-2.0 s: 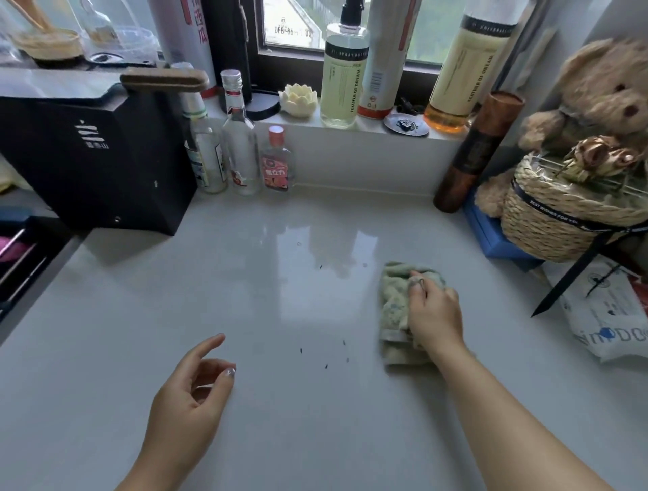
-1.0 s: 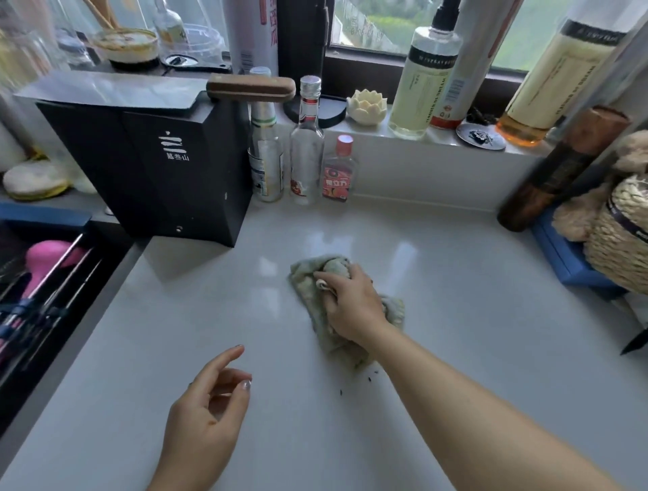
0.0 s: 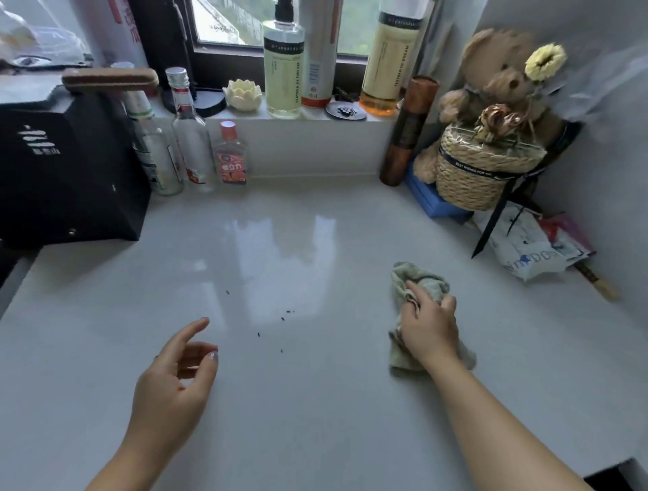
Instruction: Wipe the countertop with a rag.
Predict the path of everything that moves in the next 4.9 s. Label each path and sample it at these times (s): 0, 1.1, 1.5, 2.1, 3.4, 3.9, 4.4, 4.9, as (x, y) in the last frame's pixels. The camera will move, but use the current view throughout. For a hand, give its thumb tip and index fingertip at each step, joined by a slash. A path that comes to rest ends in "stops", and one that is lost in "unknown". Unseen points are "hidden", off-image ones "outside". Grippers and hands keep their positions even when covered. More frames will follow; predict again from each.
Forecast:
green cloth rag: (423, 316) (193, 353) (225, 301) (200, 349) outside (181, 312) (158, 330) (494, 334)
left hand: (215, 357)/(216, 323) outside outside outside outside outside outside (261, 372)/(243, 324)
right hand: (409, 301)/(409, 279) (163, 344)/(168, 317) (201, 290)/(205, 272) (178, 335)/(188, 309) outside (160, 296)/(178, 261) (150, 321)/(156, 278) (479, 318)/(482, 291)

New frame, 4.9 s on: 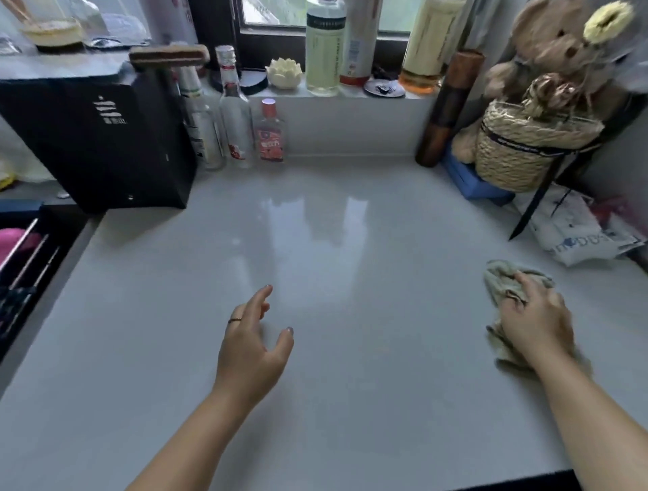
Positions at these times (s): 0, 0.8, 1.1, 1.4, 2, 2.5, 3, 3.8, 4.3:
green cloth rag: (524, 314) (592, 348) (430, 387) (450, 336) (139, 395) (27, 351) (392, 278) (393, 209) (401, 209)
left hand: (288, 327)/(273, 283) (279, 368)/(269, 320) (273, 384)/(262, 336) (231, 406)/(214, 356) outside outside (227, 295)/(215, 257) (340, 98)/(304, 74) (350, 68)/(306, 21)
right hand: (508, 297)/(515, 271) (569, 333)/(584, 301) (401, 390)/(399, 343) (430, 327)/(445, 282) (105, 397)/(111, 333) (16, 329)/(37, 284) (383, 266)/(393, 236) (378, 200)/(382, 171) (392, 215)/(394, 178)

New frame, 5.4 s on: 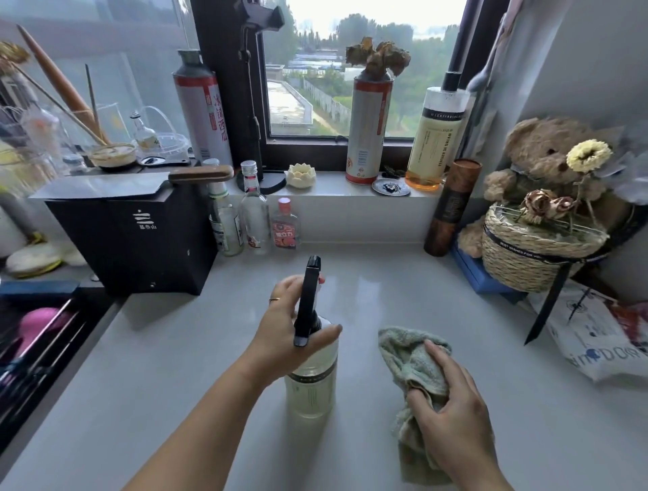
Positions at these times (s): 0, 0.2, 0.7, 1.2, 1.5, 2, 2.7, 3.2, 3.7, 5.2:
green cloth rag: (421, 400) (408, 411) (353, 464) (369, 490) (399, 477) (444, 398) hidden hidden hidden outside
clear spray bottle with black trigger: (311, 356) (268, 423) outside outside outside (320, 334) hidden hidden (342, 154) (342, 154)
left hand: (340, 324)/(332, 281) (289, 344)/(301, 320) outside/(238, 478) outside/(243, 484) (228, 484)/(242, 471) (338, 280)/(326, 274) unknown
right hand: (411, 388)/(417, 337) (400, 399)/(406, 345) (345, 444)/(358, 384) (360, 467)/(370, 406) (390, 453)/(403, 396) (430, 381)/(442, 336) unknown

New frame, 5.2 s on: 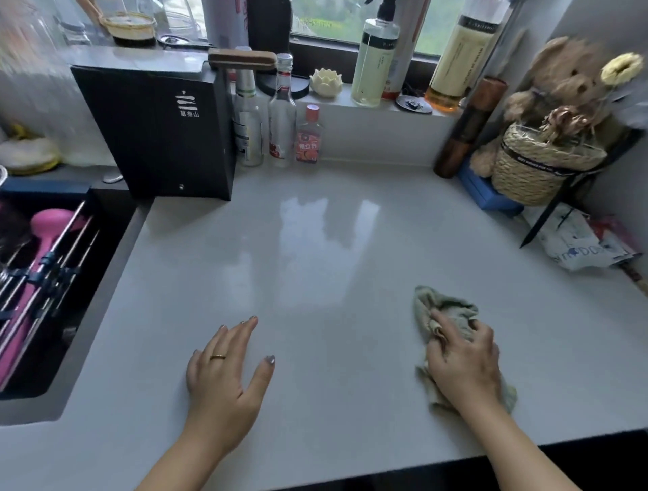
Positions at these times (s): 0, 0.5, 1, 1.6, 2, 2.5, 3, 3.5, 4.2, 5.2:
green cloth rag: (456, 346) (573, 370) (475, 307) (401, 232) (234, 239) (150, 339) (420, 363) (612, 364) (434, 387) (165, 365)
left hand: (267, 362)/(255, 315) (404, 366)/(380, 327) (383, 370)/(350, 335) (242, 363)/(205, 332) (91, 364)/(74, 330) (62, 380)/(54, 337) (269, 394)/(250, 348) (357, 396)/(341, 352) (222, 429)/(193, 386) (41, 392)/(36, 330)
right hand: (432, 336)/(432, 306) (558, 360)/(550, 330) (454, 301)/(446, 274) (390, 224)/(386, 211) (206, 233)/(202, 221) (116, 362)/(100, 341) (398, 354)/(392, 321) (598, 353)/(602, 324) (394, 371)/(404, 333) (131, 355)/(151, 307)

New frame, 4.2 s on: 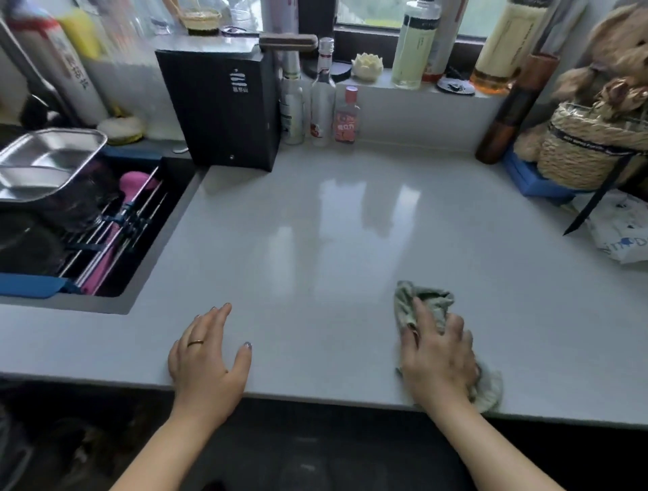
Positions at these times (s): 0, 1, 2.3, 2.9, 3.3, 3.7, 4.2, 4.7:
green cloth rag: (440, 344) (156, 277) (494, 213) outside (643, 381) (394, 320) (591, 315) outside
left hand: (246, 341)/(227, 305) (123, 284)/(123, 245) (359, 236)/(342, 206) (406, 250)/(392, 218) (385, 264)/(374, 229) (367, 285)/(363, 244) (480, 289)/(463, 245) (529, 282)/(510, 240)
right hand: (403, 324)/(418, 294) (185, 278)/(202, 244) (479, 210)/(490, 195) outside (613, 353)/(639, 340) (358, 348)/(359, 322) (552, 304)/(560, 276) outside

